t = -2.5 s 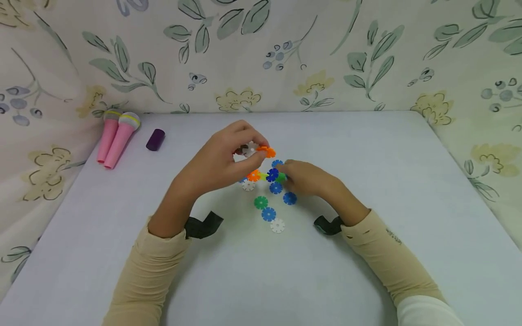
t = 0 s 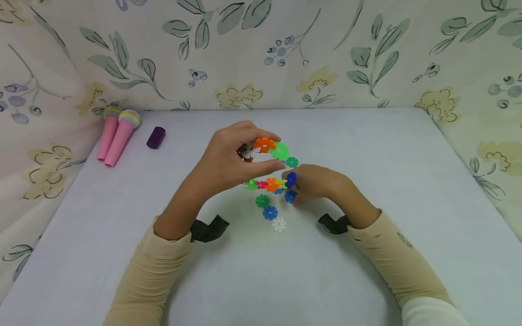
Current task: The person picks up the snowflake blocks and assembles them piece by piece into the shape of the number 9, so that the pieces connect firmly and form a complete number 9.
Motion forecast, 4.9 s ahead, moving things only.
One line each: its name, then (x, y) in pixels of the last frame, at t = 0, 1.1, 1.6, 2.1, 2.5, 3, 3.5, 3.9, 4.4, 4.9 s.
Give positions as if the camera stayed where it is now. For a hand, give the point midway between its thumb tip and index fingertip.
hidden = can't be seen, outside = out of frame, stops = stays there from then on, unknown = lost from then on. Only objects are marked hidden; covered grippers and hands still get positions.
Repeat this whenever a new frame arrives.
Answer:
multicolored snowflake block chain: (265, 174) (264, 176) (265, 177) (268, 178) (269, 177) (249, 171) (246, 170) (247, 168) (262, 179) (267, 190)
light green snowflake block: (280, 151) (271, 145) (272, 144) (275, 146) (270, 143) (245, 137) (231, 129) (231, 131) (250, 143) (257, 151)
blue snowflake block: (290, 196) (298, 137) (291, 144) (292, 145) (286, 144) (260, 131) (248, 125) (246, 126) (267, 141) (274, 154)
white snowflake block: (280, 225) (280, 225) (280, 225) (280, 225) (280, 225) (280, 225) (278, 227) (276, 228) (286, 154) (289, 166)
left hand: (278, 156) (273, 150) (275, 147) (277, 149) (275, 149) (255, 137) (246, 126) (247, 126) (266, 141) (271, 156)
right hand: (292, 198) (292, 146) (285, 145) (288, 147) (283, 147) (291, 165) (278, 230) (273, 226) (290, 151) (291, 160)

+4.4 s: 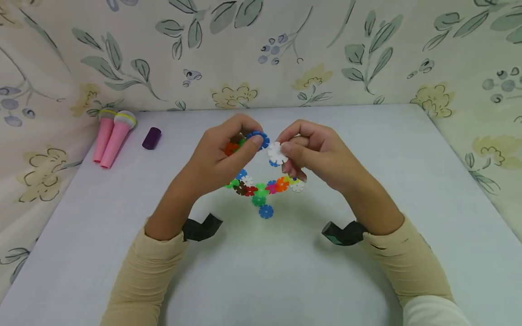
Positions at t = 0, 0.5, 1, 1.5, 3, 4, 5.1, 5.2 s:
multicolored snowflake block chain: (254, 177) (260, 188) (269, 192) (261, 173) (256, 169) (256, 181) (258, 198) (256, 197)
light green snowflake block: (242, 141) (249, 150) (253, 151) (248, 158) (236, 151) (236, 149) hidden hidden
blue snowflake block: (258, 139) (266, 152) (268, 152) (260, 155) (244, 144) (243, 142) (249, 149) (249, 150)
white snowflake block: (277, 152) (280, 164) (282, 166) (273, 161) (260, 146) (257, 144) (264, 154) (264, 155)
blue snowflake block: hidden hidden hidden hidden (286, 140) (272, 144) (277, 149) (277, 151)
left hand: (258, 140) (263, 154) (269, 156) (276, 159) (264, 150) (264, 147) (267, 157) (266, 157)
right hand: (282, 150) (283, 158) (284, 151) (283, 142) (283, 144) (274, 148) (270, 156) (273, 155)

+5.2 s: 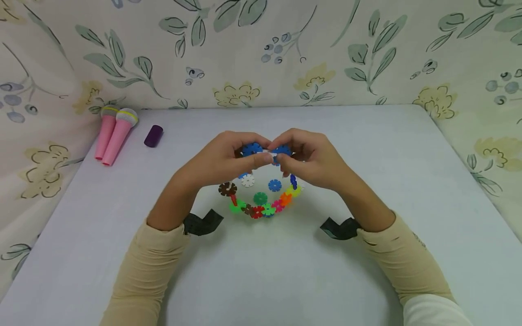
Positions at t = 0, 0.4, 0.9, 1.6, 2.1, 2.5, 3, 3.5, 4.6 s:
multicolored snowflake block chain: (259, 196) (258, 189) (258, 190) (264, 188) (263, 192) (261, 174) (260, 175) (257, 178) (261, 172)
blue snowflake block: (252, 149) (250, 149) (253, 153) (250, 143) (248, 140) (234, 122) (235, 130) (236, 136) (238, 140)
white snowflake block: (268, 154) (269, 152) (269, 157) (267, 145) (266, 141) (249, 119) (250, 127) (250, 133) (252, 133)
blue snowflake block: (281, 150) (285, 156) (283, 158) (280, 143) (278, 140) (264, 115) (265, 123) (265, 130) (265, 128)
green snowflake block: (290, 159) (290, 159) (290, 159) (290, 159) (290, 159) (290, 159) hidden hidden (305, 131)
left hand: (269, 156) (268, 154) (273, 160) (270, 145) (267, 141) (253, 115) (244, 103) (250, 116) (252, 121)
right hand: (277, 154) (281, 155) (278, 158) (284, 147) (287, 137) (288, 147) (288, 139) (289, 167) (307, 130)

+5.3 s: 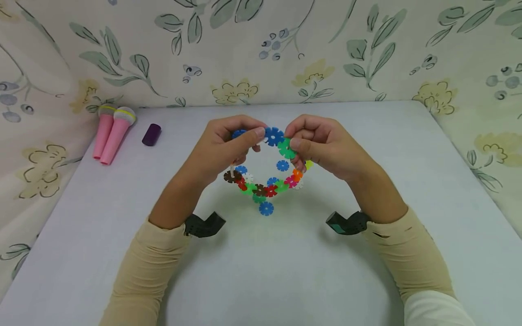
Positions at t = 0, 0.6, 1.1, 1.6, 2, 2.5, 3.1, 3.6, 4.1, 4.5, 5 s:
multicolored snowflake block chain: (264, 177) (261, 173) (269, 186) (271, 177) (267, 180) (250, 159) (240, 160) (245, 168) (250, 174) (251, 178) (262, 170)
blue snowflake block: (239, 135) (239, 132) (242, 133) (251, 146) (245, 142) (227, 129) (217, 138) (216, 136) (221, 139) (227, 144) (215, 129)
white snowflake block: hidden hidden hidden (264, 137) (258, 132) (242, 124) (226, 137) (226, 137) (233, 140) hidden hidden
blue snowflake block: (273, 136) (273, 132) (274, 131) (280, 131) (272, 127) (259, 119) (240, 134) (239, 132) (245, 134) (251, 139) (233, 113)
green snowflake block: (287, 148) (286, 142) (289, 140) (291, 140) (286, 136) (272, 127) (251, 137) (254, 136) (261, 139) (267, 146) (253, 113)
blue snowflake block: (283, 166) (283, 166) (283, 166) (283, 166) (283, 166) (283, 166) (284, 170) (284, 134) (273, 138) (275, 142) (277, 108)
left hand: (262, 132) (262, 130) (264, 131) (265, 128) (258, 124) (252, 120) (244, 137) (251, 136) (259, 139) (265, 146) (251, 115)
right hand: (290, 143) (286, 135) (292, 131) (289, 125) (294, 124) (296, 142) (285, 173) (287, 136) (281, 142) (278, 145) (290, 127)

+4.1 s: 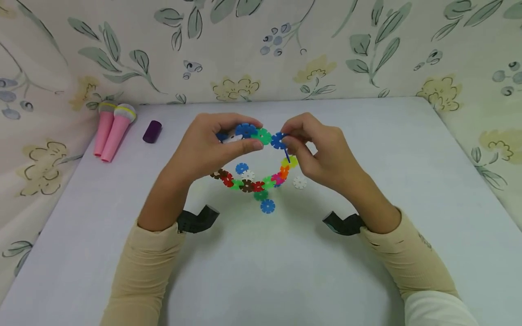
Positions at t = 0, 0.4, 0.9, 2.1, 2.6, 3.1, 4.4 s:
multicolored snowflake block chain: (251, 172) (253, 176) (264, 168) (281, 162) (280, 167) (254, 156) (265, 158)
blue snowflake block: (222, 137) (229, 142) (216, 127) (243, 152) (245, 159) hidden hidden
blue snowflake block: (246, 131) (253, 137) (235, 110) (245, 124) (249, 131) (231, 127) hidden
green snowflake block: (263, 137) (268, 144) (254, 111) (261, 121) (265, 129) (248, 123) hidden
blue snowflake block: (279, 140) (281, 147) (273, 108) (279, 114) (280, 121) (262, 118) (263, 143)
blue snowflake block: (276, 180) (276, 180) (276, 180) (276, 180) (276, 180) (276, 180) (286, 145)
left hand: (260, 137) (266, 144) (252, 112) (262, 115) (265, 127) (252, 118) (265, 146)
right hand: (283, 140) (280, 143) (292, 125) (305, 118) (299, 125) (290, 131) (289, 142)

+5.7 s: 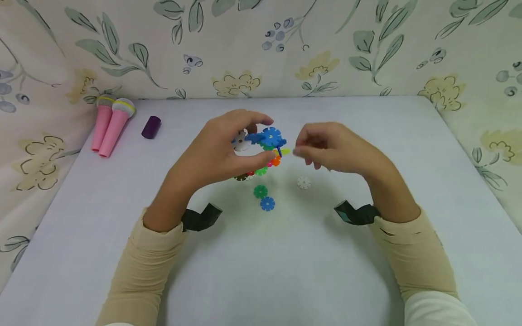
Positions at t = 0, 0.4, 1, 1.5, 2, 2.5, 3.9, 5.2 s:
multicolored snowflake block chain: (259, 158) (253, 160) (250, 168) (250, 171) (245, 171) (239, 157) (267, 167) (243, 154)
blue snowflake block: (271, 137) (267, 139) (269, 142) (270, 146) (258, 145) (237, 129) (267, 138) (228, 120)
white snowflake block: (304, 182) (301, 180) (286, 140) (283, 144) (272, 140) (249, 124) (282, 132) (237, 109)
blue snowflake block: (268, 204) (268, 204) (268, 204) (268, 204) (268, 204) (265, 203) (301, 129) (250, 102)
left hand: (271, 141) (268, 143) (270, 146) (272, 150) (261, 147) (243, 130) (277, 138) (240, 113)
right hand: (295, 154) (300, 181) (287, 142) (284, 143) (279, 148) (264, 210) (301, 125) (276, 163)

